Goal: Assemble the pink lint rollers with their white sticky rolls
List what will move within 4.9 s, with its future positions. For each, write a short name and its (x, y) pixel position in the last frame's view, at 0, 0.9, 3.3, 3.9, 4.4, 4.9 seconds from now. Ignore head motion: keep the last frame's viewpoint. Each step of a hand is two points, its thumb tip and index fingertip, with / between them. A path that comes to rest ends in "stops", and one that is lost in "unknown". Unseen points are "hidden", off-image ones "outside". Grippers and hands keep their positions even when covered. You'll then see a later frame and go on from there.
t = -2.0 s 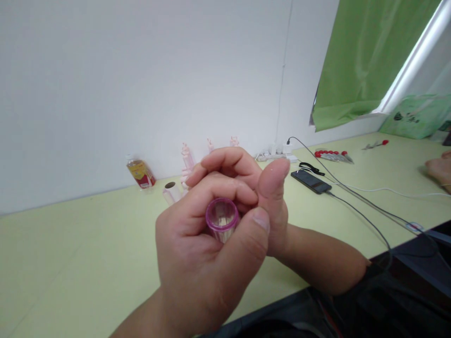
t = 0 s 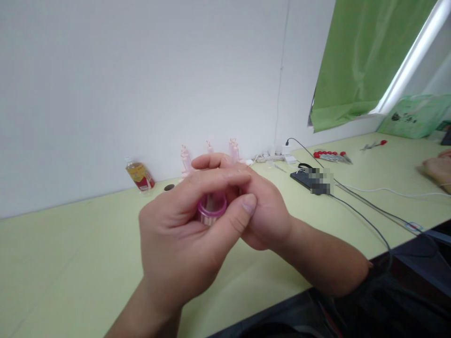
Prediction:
purple-rimmed toothpick container: (211, 207) (203, 209) (197, 204) (206, 212) (204, 211) (197, 211)
left hand: (243, 199)/(248, 178) (245, 215)/(248, 198) (236, 208)/(238, 178) (244, 208)/(242, 210) (241, 206)/(241, 205) (236, 205)/(238, 216)
right hand: (218, 164)/(200, 168) (197, 223)/(182, 220) (216, 169)/(199, 159) (231, 153)/(208, 147) (232, 152)/(215, 143) (240, 157)/(215, 145)

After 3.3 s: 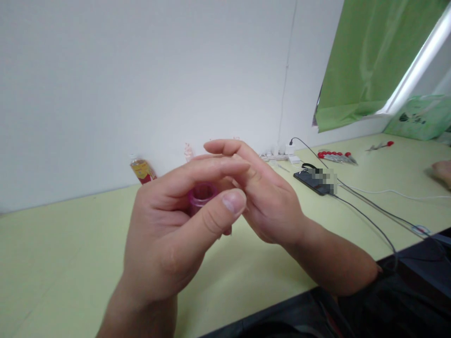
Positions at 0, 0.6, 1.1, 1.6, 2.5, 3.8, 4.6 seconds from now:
purple-rimmed toothpick container: (202, 197) (209, 207) (208, 206) (200, 205) (204, 204) (204, 202) hidden
left hand: (241, 202)/(245, 171) (249, 203)/(247, 205) (246, 201)/(246, 200) (241, 201)/(243, 211) (240, 197)/(239, 207) (244, 193)/(243, 198) (194, 152)/(192, 162)
right hand: (221, 162)/(203, 152) (238, 145)/(213, 139) (239, 144)/(220, 136) (247, 148)/(221, 137) (236, 160)/(222, 132) (240, 150)/(218, 138) (222, 155)/(211, 147)

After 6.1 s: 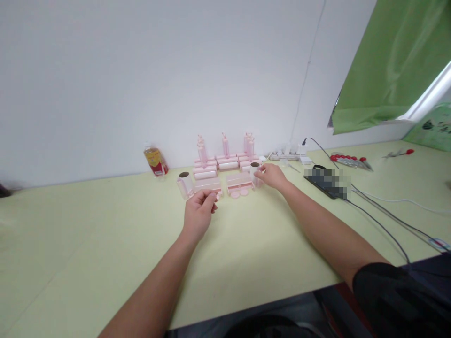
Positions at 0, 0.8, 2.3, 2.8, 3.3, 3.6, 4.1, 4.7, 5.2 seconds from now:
left hand: (216, 194)/(218, 197) (222, 198)/(223, 197) (262, 206)/(261, 194) (269, 207)/(272, 195) (265, 207)/(268, 192) (254, 207)/(267, 195) (249, 209)/(266, 193) (196, 144)/(192, 139) (207, 148)/(200, 141)
right hand: (256, 173)/(260, 171) (266, 166)/(273, 152) (247, 218)/(245, 203) (245, 216)/(245, 208) (250, 216)/(246, 206) (250, 216)/(244, 203) (247, 215)/(238, 197) (253, 193)/(253, 193) (251, 195)/(249, 195)

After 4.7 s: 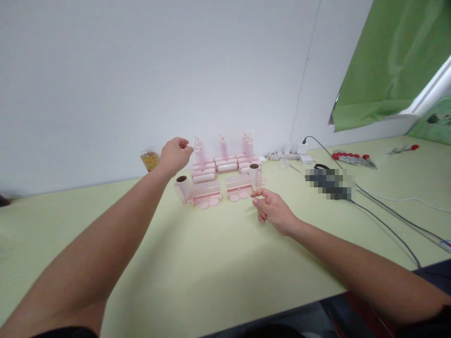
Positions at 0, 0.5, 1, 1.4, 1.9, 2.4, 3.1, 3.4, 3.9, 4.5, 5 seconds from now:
pink lint roller handle: (201, 161) (202, 159) (206, 153) (231, 158) (221, 210) (206, 207) (192, 205) (211, 209) (220, 211) (221, 211) (221, 218)
white sticky roll: (204, 177) (205, 176) (208, 169) (239, 185) (247, 220) (236, 208) (220, 208) (236, 218) (247, 228) (249, 230) (251, 212)
translucent pink roller cover: hidden hidden hidden (247, 187) (254, 220) (247, 210) (241, 209) (239, 210) (233, 214) stops
left hand: (192, 149)/(188, 144) (204, 151)/(197, 144) (203, 141)/(200, 134) (220, 143)/(210, 136) (239, 220)/(236, 215) (225, 209)/(224, 204) (208, 204)/(210, 203) (225, 213)/(225, 212) (236, 221)/(234, 221) (239, 224)/(236, 223) (240, 221)/(236, 217)
right hand: (252, 201)/(252, 199) (251, 203)/(249, 202) (254, 206)/(252, 205) (257, 201)/(254, 195) (249, 216)/(247, 204) (245, 218)/(246, 198) (255, 209)/(245, 196) (258, 196)/(248, 194) (262, 198)/(249, 201) (265, 197)/(252, 198) (240, 223)/(241, 207)

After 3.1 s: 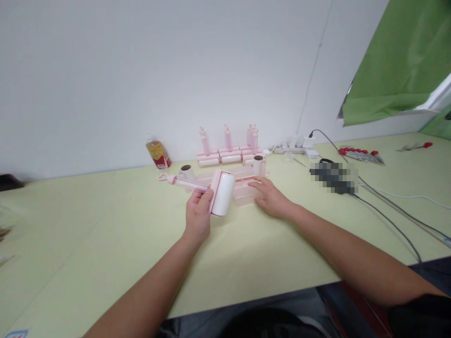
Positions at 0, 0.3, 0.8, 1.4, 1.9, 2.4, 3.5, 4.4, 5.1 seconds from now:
pink lint roller handle: (197, 187) (215, 192) (223, 195) (225, 195) (224, 202) (234, 229) (252, 250) (248, 249) (248, 254)
white sticky roll: (223, 194) (238, 205) (249, 215) (251, 216) (254, 200) (255, 204) (248, 216) (244, 211) (265, 185)
left hand: (212, 189)/(213, 189) (228, 198)/(228, 198) (239, 206)/(237, 207) (242, 208)/(239, 209) (243, 206)/(239, 203) (213, 191)/(218, 190) (243, 220)/(231, 214) (240, 219)/(229, 212) (234, 224)/(235, 207)
right hand: (257, 198)/(248, 185) (261, 183)/(251, 182) (265, 185)/(252, 188) (269, 184)/(255, 186) (243, 208)/(244, 194) (247, 212)/(243, 202) (247, 223)/(242, 221) (241, 218)/(239, 215) (263, 180)/(261, 186)

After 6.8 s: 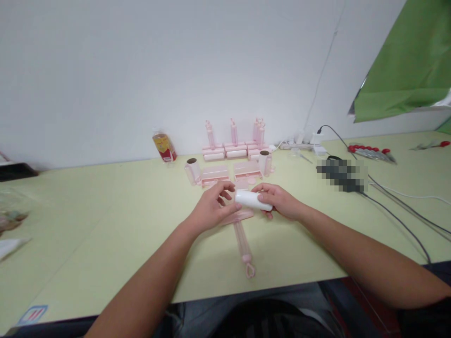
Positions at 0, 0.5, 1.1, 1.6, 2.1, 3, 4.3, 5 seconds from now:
white sticky roll: (254, 200) (253, 203) (252, 206) (248, 199) (249, 201) (243, 190) (249, 204) (229, 180)
pink roller end cap: hidden hidden hidden (270, 201) (270, 205) (264, 190) (256, 200) (270, 192)
left hand: (240, 204)/(236, 190) (242, 207)/(234, 196) (240, 212)/(231, 199) (235, 202)/(226, 193) (235, 204)/(227, 193) (232, 194)/(223, 186) (259, 213)/(254, 202) (227, 188)/(216, 177)
right hand: (257, 198)/(253, 195) (258, 199)/(251, 199) (259, 199)/(249, 201) (270, 198)/(250, 191) (269, 204)/(251, 194) (262, 189)/(265, 188) (250, 205)/(251, 204) (268, 192)/(276, 197)

